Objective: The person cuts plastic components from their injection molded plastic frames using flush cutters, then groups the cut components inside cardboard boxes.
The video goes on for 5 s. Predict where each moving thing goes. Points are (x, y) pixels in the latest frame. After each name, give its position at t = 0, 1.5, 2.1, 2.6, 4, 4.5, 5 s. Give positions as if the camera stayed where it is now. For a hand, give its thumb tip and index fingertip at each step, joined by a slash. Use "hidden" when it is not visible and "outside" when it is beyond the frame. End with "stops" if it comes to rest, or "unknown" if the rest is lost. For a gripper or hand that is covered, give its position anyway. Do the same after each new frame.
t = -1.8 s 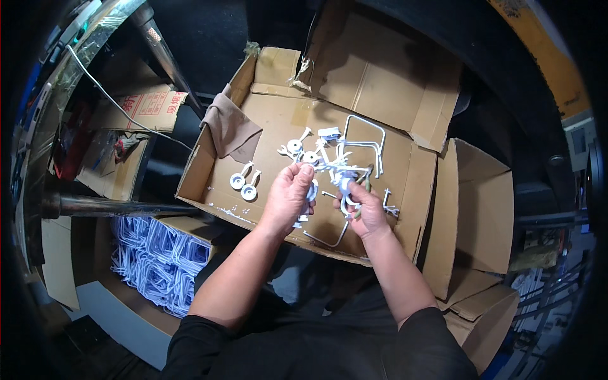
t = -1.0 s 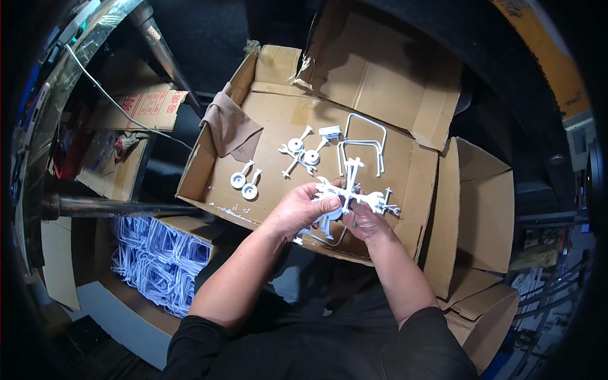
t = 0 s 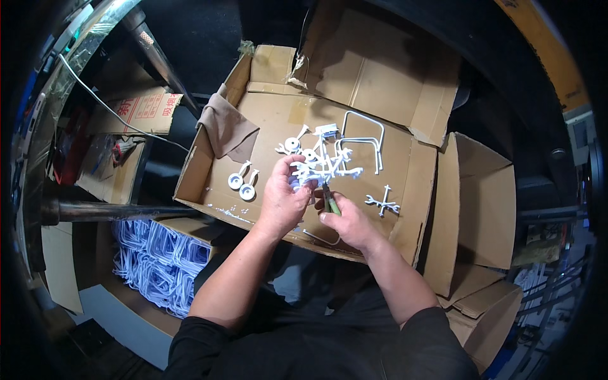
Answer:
green-handled flush cutters: (330, 199) (341, 208) (333, 203) (327, 202) (342, 196) (349, 202) (293, 160)
white branched plastic sprue frame: (328, 171) (306, 157) (330, 173) (324, 170) (327, 188) stops
pair of round white plastic parts with stems: (303, 180) (303, 178) (309, 192) (302, 192) (284, 181) (252, 177) (229, 188)
left hand: (313, 182)/(304, 161) (304, 178)/(295, 152) (310, 185)/(312, 172) (306, 183)/(304, 173) (281, 183)/(280, 173) (253, 183)/(246, 166) (276, 182)/(272, 165)
right hand: (322, 216)/(317, 199) (334, 207)/(325, 203) (332, 212)/(335, 186) (320, 211)/(321, 210) (345, 205)/(343, 199) (365, 214)/(359, 202) (297, 173)/(293, 152)

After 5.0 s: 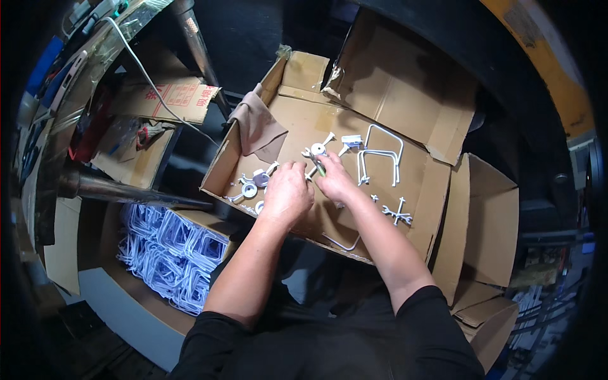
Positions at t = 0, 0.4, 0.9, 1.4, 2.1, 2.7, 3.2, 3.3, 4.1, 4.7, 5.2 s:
green-handled flush cutters: (318, 165) (356, 189) (369, 219) (349, 221) (346, 230) (349, 218) (355, 205) (354, 205) (354, 206) (356, 203) (351, 206)
white branched plastic sprue frame: (313, 165) (337, 186) (341, 195) (350, 214) (343, 225) (366, 221) (365, 184) (366, 183) (362, 183) (374, 172) (374, 172)
pair of round white plastic parts with stems: (320, 150) (330, 171) (334, 179) (346, 197) (337, 207) (340, 210) (331, 187) (334, 187) (340, 196) (330, 185) (304, 180)
left hand: (304, 184)/(301, 168) (321, 164)/(310, 160) (320, 162)/(326, 166) (335, 170)/(341, 175) (342, 181)/(347, 175) (345, 182)/(349, 191) (347, 187)/(337, 189) (348, 191)/(338, 188) (348, 201)/(341, 196) (325, 165)/(326, 173) (287, 151)/(300, 164)
right hand: (322, 178)/(319, 158) (350, 195)/(351, 179) (360, 221)/(365, 199) (343, 226)/(341, 207) (334, 233)/(332, 217) (345, 238)/(337, 227) (345, 216)/(346, 200) (346, 215)/(349, 197) (349, 211)/(348, 199) (348, 209)/(343, 211) (341, 213)/(337, 212)

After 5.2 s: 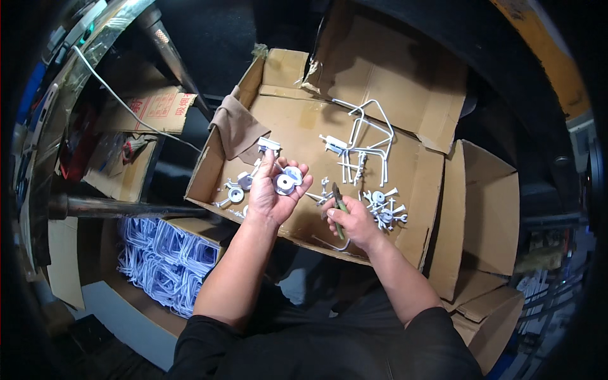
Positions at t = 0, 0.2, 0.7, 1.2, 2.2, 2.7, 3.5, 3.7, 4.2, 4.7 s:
green-handled flush cutters: (339, 204) (341, 204) (369, 184) (367, 191) (361, 179) (331, 137) (334, 179) (334, 179) (345, 185) (341, 158)
pair of round white plastic parts with stems: (287, 180) (259, 176) (242, 180) (227, 184) stops
white rectangular plastic clip: (335, 144) (335, 144) (335, 144) (335, 144) (335, 144) (329, 143) (307, 181) (305, 181) (307, 177) (297, 160)
white rectangular plastic clip: hidden hidden hidden (356, 191) (321, 189) (307, 175) (315, 195) (317, 195) (305, 183) (279, 174)
left hand: (268, 152)/(282, 164) (241, 160)/(254, 161) (229, 165)/(246, 162) (271, 164)/(280, 163) (333, 196)/(323, 180) (294, 158)/(305, 157) (324, 180)/(324, 163) (325, 178)/(323, 168) (299, 161)/(303, 158) (266, 153)/(285, 140)
right hand: (329, 212)/(325, 211) (332, 211)/(328, 210) (361, 188)/(362, 184) (365, 195)/(366, 180) (346, 192)/(345, 177) (339, 147)/(339, 137) (327, 194)/(323, 172) (325, 199)/(321, 176) (338, 201)/(334, 189) (334, 161)/(334, 141)

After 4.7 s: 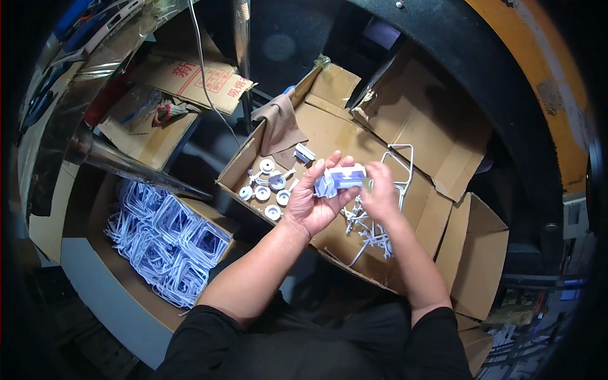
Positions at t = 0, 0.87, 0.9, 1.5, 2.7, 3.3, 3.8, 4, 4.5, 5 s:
green-handled flush cutters: (369, 183) (404, 182) (408, 189) (370, 205) (356, 255) (379, 290) (357, 258) (359, 268) (366, 274) (373, 279)
white rectangular plastic clip: (348, 178) (327, 160) (329, 160) (347, 189) (350, 219) hidden hidden hidden hidden hidden
white rectangular plastic clip: (326, 185) (311, 173) (312, 172) (346, 204) (342, 225) hidden hidden hidden hidden hidden
white rectangular plastic clip: (305, 154) (378, 157) (381, 162) (359, 185) (361, 220) hidden hidden hidden hidden hidden
left hand: (320, 162)/(338, 155) (301, 151)/(317, 150) (302, 151)/(318, 151) (361, 196)/(357, 171) (348, 219)/(354, 212) outside/(472, 354) (415, 302)/(419, 291) (390, 226)/(397, 214) (336, 175)/(348, 175) (327, 167)/(343, 168)
right hand: (362, 184)/(366, 167) (379, 180)/(382, 165) (380, 186)/(386, 171) (364, 212)/(369, 192) (350, 271)/(361, 255) (378, 310)/(388, 301) (364, 276)/(372, 265) (358, 275)/(370, 267) (365, 279)/(372, 268) (381, 219)/(377, 208)

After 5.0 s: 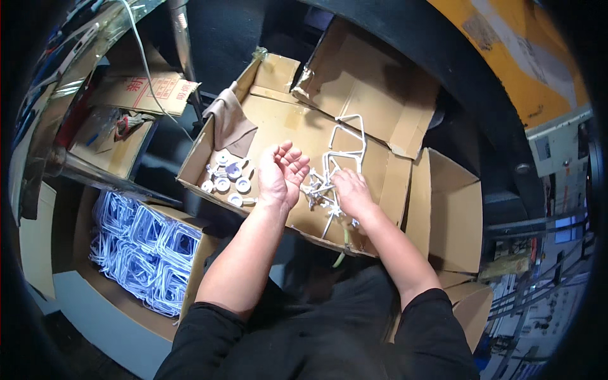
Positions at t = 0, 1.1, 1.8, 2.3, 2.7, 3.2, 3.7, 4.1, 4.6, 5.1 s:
bunch of white U-shaped plastic handles: (346, 147) (342, 152) (342, 154) (343, 155) (346, 151) (342, 152) (357, 150) (335, 159) (345, 171) (360, 162)
left hand: (273, 146)/(289, 145) (284, 148)/(298, 147) (289, 152)/(303, 152) (294, 154)/(308, 155) (296, 156)/(311, 157) (296, 155)/(310, 157) (295, 153)/(308, 154) (327, 177)/(313, 141) (328, 178)/(325, 168) (349, 161)/(343, 166)
right hand: (341, 189)/(334, 179) (345, 173)/(344, 166) (345, 164)/(342, 158) (343, 166)/(341, 158) (356, 150)/(360, 144) (356, 152)/(358, 146) (360, 159)/(358, 156) (357, 164)/(353, 156) (360, 174)/(362, 166) (367, 165)/(360, 172)

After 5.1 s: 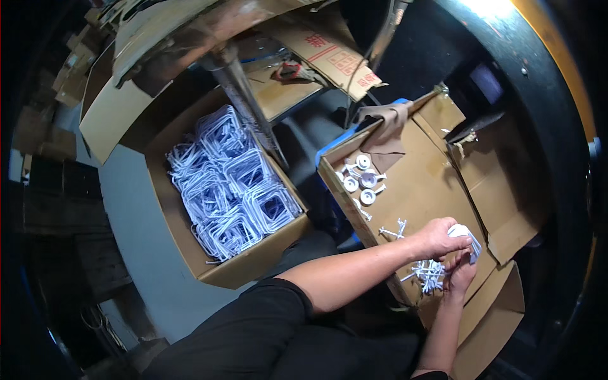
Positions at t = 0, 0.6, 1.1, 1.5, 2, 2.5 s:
bunch of white U-shaped plastic handles: (466, 240) (467, 246) (442, 271) (418, 289) (447, 255) (447, 245)
left hand: (469, 238)/(459, 238) (453, 222)/(454, 223) (430, 259)/(430, 256) (412, 279)/(416, 273) (435, 243)/(436, 244) (432, 244)/(429, 236)
right hand: (472, 248)/(462, 248) (465, 252)/(464, 246) (452, 282)/(453, 276) (437, 296)/(438, 296) (456, 274)/(457, 269) (451, 263)/(451, 261)

